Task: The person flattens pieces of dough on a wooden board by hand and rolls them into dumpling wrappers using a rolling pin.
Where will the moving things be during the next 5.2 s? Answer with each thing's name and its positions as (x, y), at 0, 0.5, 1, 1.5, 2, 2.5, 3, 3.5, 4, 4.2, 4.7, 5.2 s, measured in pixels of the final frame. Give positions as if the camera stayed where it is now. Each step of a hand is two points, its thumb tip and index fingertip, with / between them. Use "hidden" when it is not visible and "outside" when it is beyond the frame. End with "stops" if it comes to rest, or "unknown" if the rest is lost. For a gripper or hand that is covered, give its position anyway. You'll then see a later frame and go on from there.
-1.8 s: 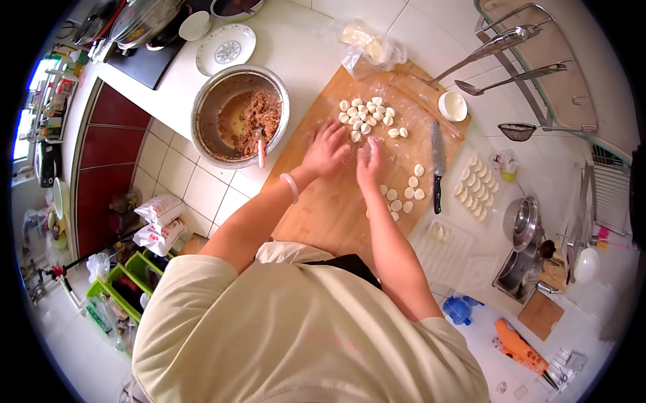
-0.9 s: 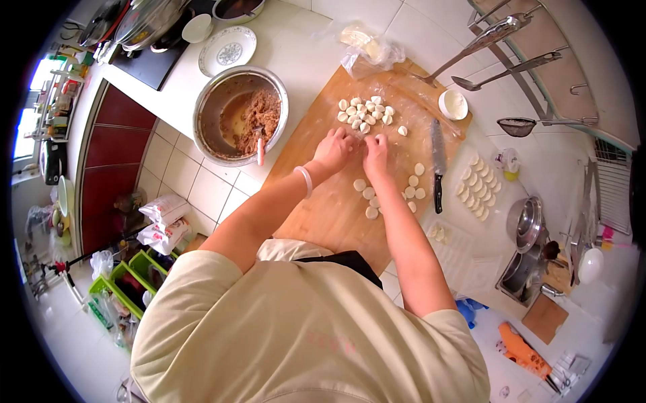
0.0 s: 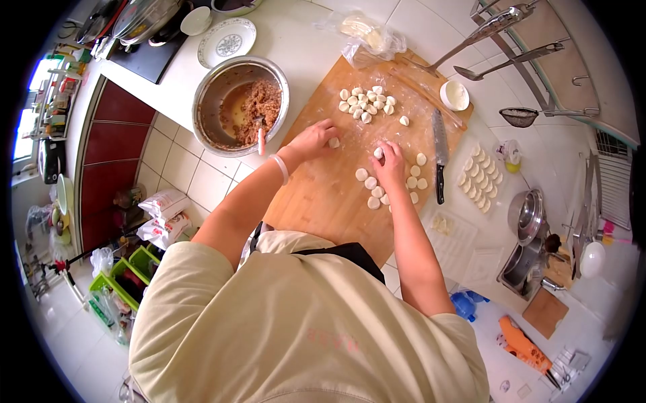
left hand: (333, 149)/(340, 135) (356, 151)/(359, 122) (363, 174)/(359, 148) (355, 126)/(359, 114) (358, 133)/(359, 124) (342, 145)/(351, 134) (331, 150)/(336, 137) (347, 143)/(349, 115) (360, 147)/(358, 127) (379, 140)/(375, 130) (361, 122)/(362, 107) (346, 133)/(344, 127)
right hand: (373, 157)/(380, 143) (359, 140)/(381, 121) (363, 173)/(368, 167) (366, 126)/(369, 116) (365, 143)/(366, 126) (359, 149)/(357, 141) (375, 152)/(380, 141) (361, 143)/(371, 125) (361, 149)/(363, 136) (369, 146)/(372, 136) (392, 145)/(397, 132) (364, 128)/(363, 127)

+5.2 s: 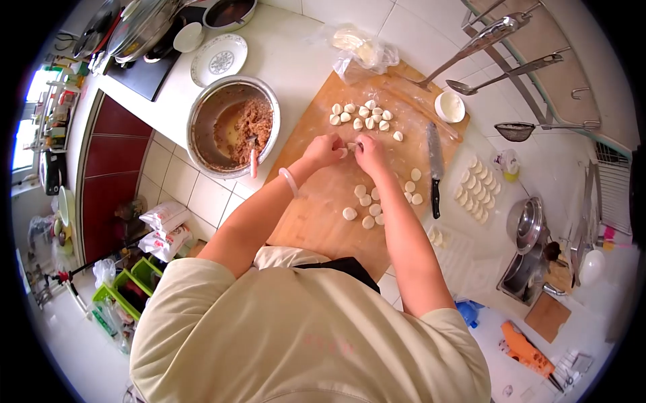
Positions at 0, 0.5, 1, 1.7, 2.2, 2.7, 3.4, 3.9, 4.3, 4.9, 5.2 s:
small dough piece: (342, 152) (329, 156) (321, 156) hidden hidden hidden hidden hidden hidden hidden hidden
small dough piece: (352, 146) (359, 158) (359, 164) hidden hidden hidden hidden hidden hidden hidden hidden
left hand: (339, 151)/(337, 145) (325, 165)/(333, 154) (320, 163)/(324, 149) (343, 153)/(343, 130) (363, 169)/(358, 154) (360, 133)/(355, 124) (315, 154)/(313, 143) (322, 161)/(320, 142) (337, 145)/(336, 124) (350, 134)/(355, 116) (344, 147)/(344, 140)
right hand: (357, 145)/(356, 144) (358, 163)/(358, 150) (357, 168)/(360, 157) (344, 155)/(359, 133) (358, 171)/(360, 166) (366, 159)/(366, 153) (360, 158)/(362, 153) (351, 164)/(356, 148) (340, 147)/(349, 125) (371, 131)/(365, 121) (355, 144)/(353, 139)

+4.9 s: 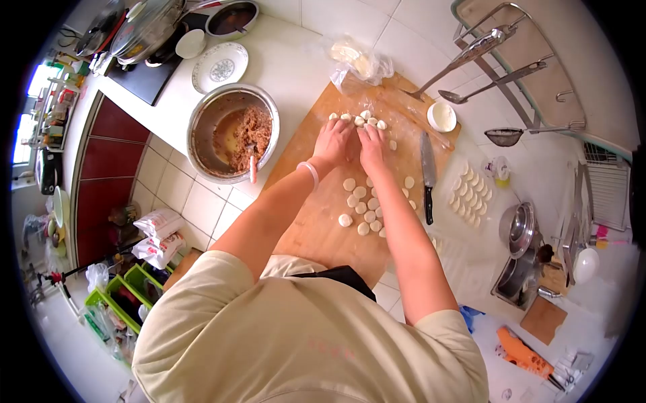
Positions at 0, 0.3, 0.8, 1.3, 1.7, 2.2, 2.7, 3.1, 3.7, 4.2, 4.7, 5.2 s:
small dough piece: hidden (334, 117) (334, 117) (334, 117) (334, 117) (326, 132) (317, 148) (314, 153) hidden hidden hidden hidden
small dough piece: hidden (345, 117) (345, 117) (345, 117) (345, 117) (348, 136) (351, 154) (348, 155) hidden hidden hidden hidden
small dough piece: hidden hidden hidden hidden hidden hidden hidden hidden hidden (360, 121) (342, 134) (325, 148)
left hand: (347, 142)/(351, 125) (340, 155)/(340, 148) (326, 161)/(326, 147) (342, 152)/(343, 130) (360, 180)/(361, 163) (331, 133)/(331, 125) (318, 157)/(316, 147) (317, 158)/(312, 147) (330, 148)/(328, 127) (361, 157)/(364, 142) (344, 146)/(344, 142) (325, 154)/(324, 143)
right hand: (366, 140)/(361, 131) (351, 153)/(349, 147) (352, 165)/(357, 154) (341, 152)/(350, 130) (362, 171)/(363, 169) (341, 130)/(342, 127) (355, 160)/(360, 157) (345, 160)/(351, 151) (333, 146)/(342, 124) (370, 163)/(372, 160) (358, 150)/(359, 144) (353, 163)/(359, 158)

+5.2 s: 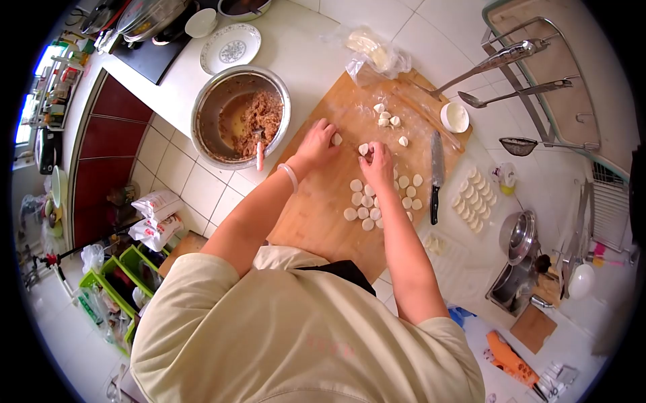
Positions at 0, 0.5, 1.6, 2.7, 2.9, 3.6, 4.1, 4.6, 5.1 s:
small dough piece: hidden hidden hidden (382, 116) (382, 116) (382, 116) (382, 116) (362, 126) (340, 137)
small dough piece: hidden hidden hidden (397, 117) (397, 117) (397, 117) (397, 117) (381, 125) (365, 134)
left hand: (336, 145)/(335, 134) (340, 134)/(342, 109) (376, 116)/(383, 108) (337, 136)/(338, 127) (340, 138)/(339, 132) (353, 126)/(351, 105) (365, 161)/(366, 144) (362, 132)/(369, 126) (341, 143)/(339, 135)
right hand: (363, 157)/(369, 152) (351, 141)/(359, 122) (381, 122)/(388, 117) (357, 145)/(363, 137) (357, 143)/(363, 136) (351, 126)/(360, 109) (363, 164)/(366, 155) (376, 129)/(375, 120) (360, 136)/(367, 130)

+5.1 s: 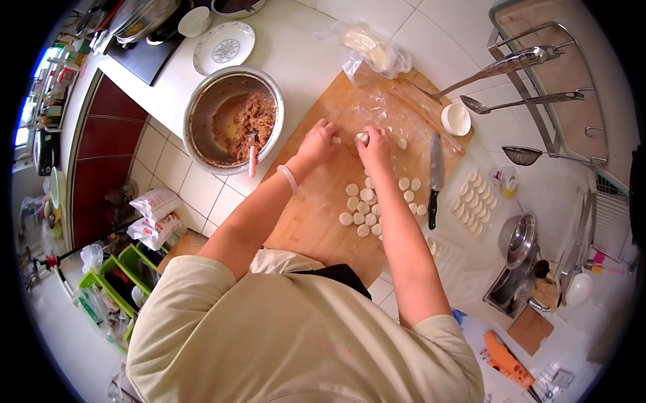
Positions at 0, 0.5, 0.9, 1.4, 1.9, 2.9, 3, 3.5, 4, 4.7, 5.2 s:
small dough piece: (402, 144) (402, 144) (402, 144) (403, 143) (384, 138) (393, 129) stops
left hand: (337, 146)/(335, 138) (337, 144)/(337, 130) (347, 132)/(348, 109) (373, 190)/(383, 172) (339, 166)/(339, 149) (369, 212)/(393, 183) (374, 202)/(394, 173) (395, 204)/(412, 204) (389, 175)/(390, 145) (329, 158)/(348, 150) (327, 184)/(315, 146)
right hand: (357, 138)/(364, 132) (356, 143)/(360, 130) (350, 126)/(358, 106) (399, 145)/(402, 141) (379, 144)/(392, 128) (384, 205)/(404, 188) (384, 192)/(403, 174) (455, 116)/(457, 110) (451, 117)/(452, 112) (328, 155)/(334, 145) (417, 189)/(429, 178)

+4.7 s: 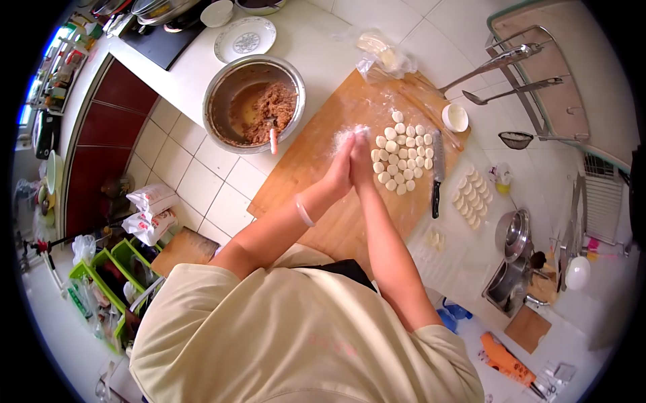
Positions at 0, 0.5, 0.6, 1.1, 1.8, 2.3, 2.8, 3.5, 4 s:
wooden rolling pin: (428, 117) (428, 117) (428, 117) (433, 122) (432, 176) (389, 230) (359, 225) (364, 223) (361, 218)
black-handled kitchen knife: (438, 173) (438, 171) (437, 169) (439, 166) (441, 161) stops
flattened dough disc: hidden (366, 169) (366, 169) hidden hidden hidden hidden hidden (345, 200)
left hand: (351, 138)/(365, 134) (341, 169)/(332, 132) (352, 163)/(347, 129) (368, 200)/(380, 172) (346, 168)/(354, 160) (354, 193)/(371, 168) (361, 168)/(362, 145) (356, 185)/(357, 182) (350, 193)/(346, 187)
right hand: (344, 140)/(348, 133) (423, 177)/(433, 168) (431, 176)/(443, 166) (436, 127)/(437, 117) (431, 195)/(440, 191) (387, 227)/(394, 216) (356, 230)/(358, 219) (358, 226)/(364, 212) (354, 216)/(368, 198)

